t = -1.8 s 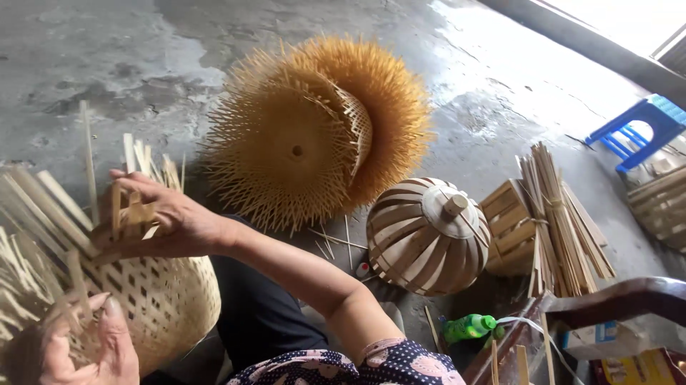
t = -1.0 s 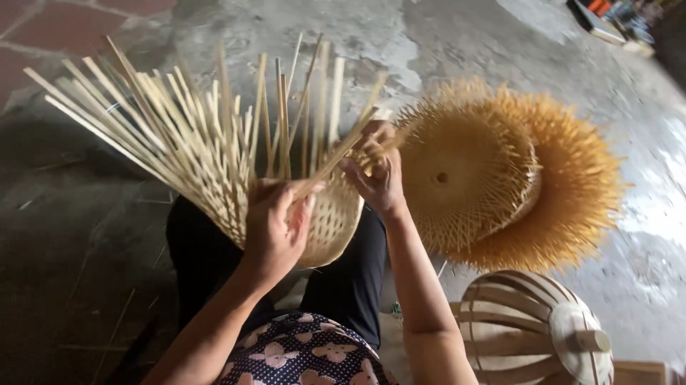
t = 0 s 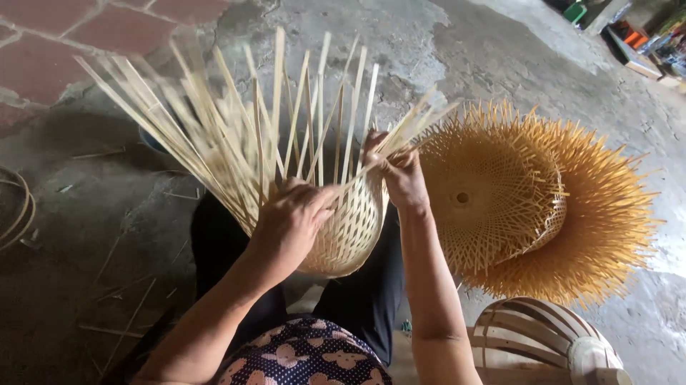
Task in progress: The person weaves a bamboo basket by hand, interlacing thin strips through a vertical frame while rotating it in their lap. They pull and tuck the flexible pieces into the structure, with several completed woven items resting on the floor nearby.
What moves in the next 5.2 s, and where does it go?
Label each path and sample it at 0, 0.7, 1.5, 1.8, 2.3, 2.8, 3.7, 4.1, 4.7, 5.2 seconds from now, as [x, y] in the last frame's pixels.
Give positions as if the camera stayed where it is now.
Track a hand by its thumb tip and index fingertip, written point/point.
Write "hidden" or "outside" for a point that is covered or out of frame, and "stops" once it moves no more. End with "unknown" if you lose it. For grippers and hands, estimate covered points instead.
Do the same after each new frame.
left hand: [331, 211]/[334, 189] [332, 216]/[328, 207] [329, 216]/[330, 214] [328, 215]/[326, 210] [329, 219]/[333, 216] [331, 213]/[325, 207] [338, 195]/[337, 176] [352, 190]/[346, 160] [325, 204]/[329, 168] [297, 185]/[289, 155]
right hand: [372, 155]/[375, 143] [359, 172]/[360, 164] [341, 178]/[359, 165] [355, 177]/[356, 162] [348, 203]/[354, 186] [366, 207]/[369, 188] [355, 177]/[368, 165] [369, 178]/[379, 151] [368, 159]/[367, 152] [391, 151]/[385, 152]

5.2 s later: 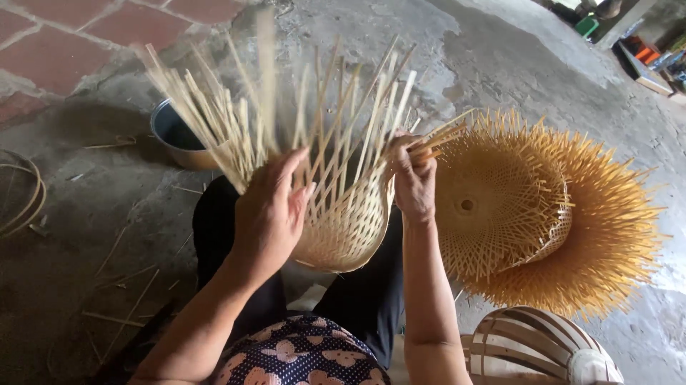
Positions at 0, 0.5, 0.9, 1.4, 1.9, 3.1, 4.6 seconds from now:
left hand: [306, 183]/[300, 152] [328, 209]/[319, 193] [318, 201]/[317, 189] [322, 207]/[313, 161] [326, 212]/[323, 190] [335, 212]/[335, 210] [342, 208]/[330, 199]
right hand: [400, 153]/[393, 153] [387, 149]/[380, 147] [387, 143]/[384, 140] [390, 144]/[387, 143] [394, 145]/[392, 140] [364, 173]/[371, 159] [397, 171]/[396, 159]

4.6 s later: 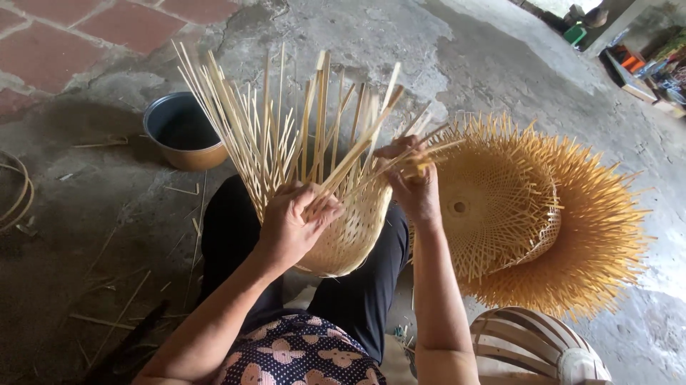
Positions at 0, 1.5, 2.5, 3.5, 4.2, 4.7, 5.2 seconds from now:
left hand: [341, 209]/[330, 199] [330, 208]/[335, 216] [336, 209]/[338, 218] [335, 205]/[328, 199] [337, 190]/[332, 179] [336, 209]/[333, 213] [329, 206]/[332, 209]
right hand: [396, 172]/[396, 160] [353, 173]/[357, 157] [341, 187]/[361, 176] [373, 165]/[372, 152] [376, 162]/[381, 144] [361, 170]/[364, 157] [355, 177]/[363, 167]

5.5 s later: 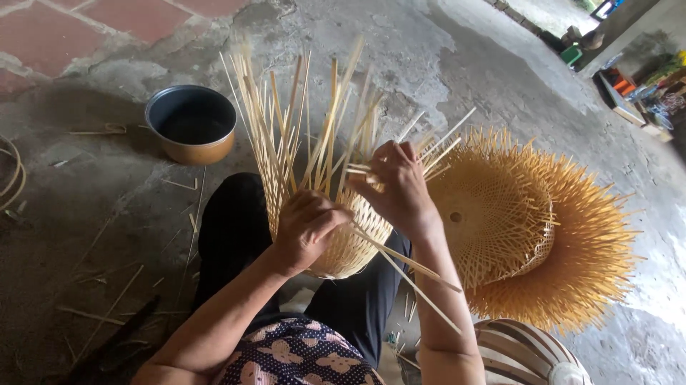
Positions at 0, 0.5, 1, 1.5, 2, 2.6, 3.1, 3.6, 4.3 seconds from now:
left hand: [345, 212]/[344, 218] [348, 208]/[333, 202] [341, 205]/[341, 196] [341, 214]/[341, 189] [342, 199]/[344, 181] [355, 206]/[350, 201] [350, 201]/[353, 184] [360, 211]/[358, 204] [356, 212]/[360, 210]
right hand: [348, 184]/[355, 173] [363, 195]/[375, 185] [375, 168]/[374, 159] [379, 177]/[382, 164] [407, 164]/[411, 168] [416, 161]/[417, 144] [409, 154]/[409, 149] [399, 165]/[402, 141] [384, 170]/[392, 162]

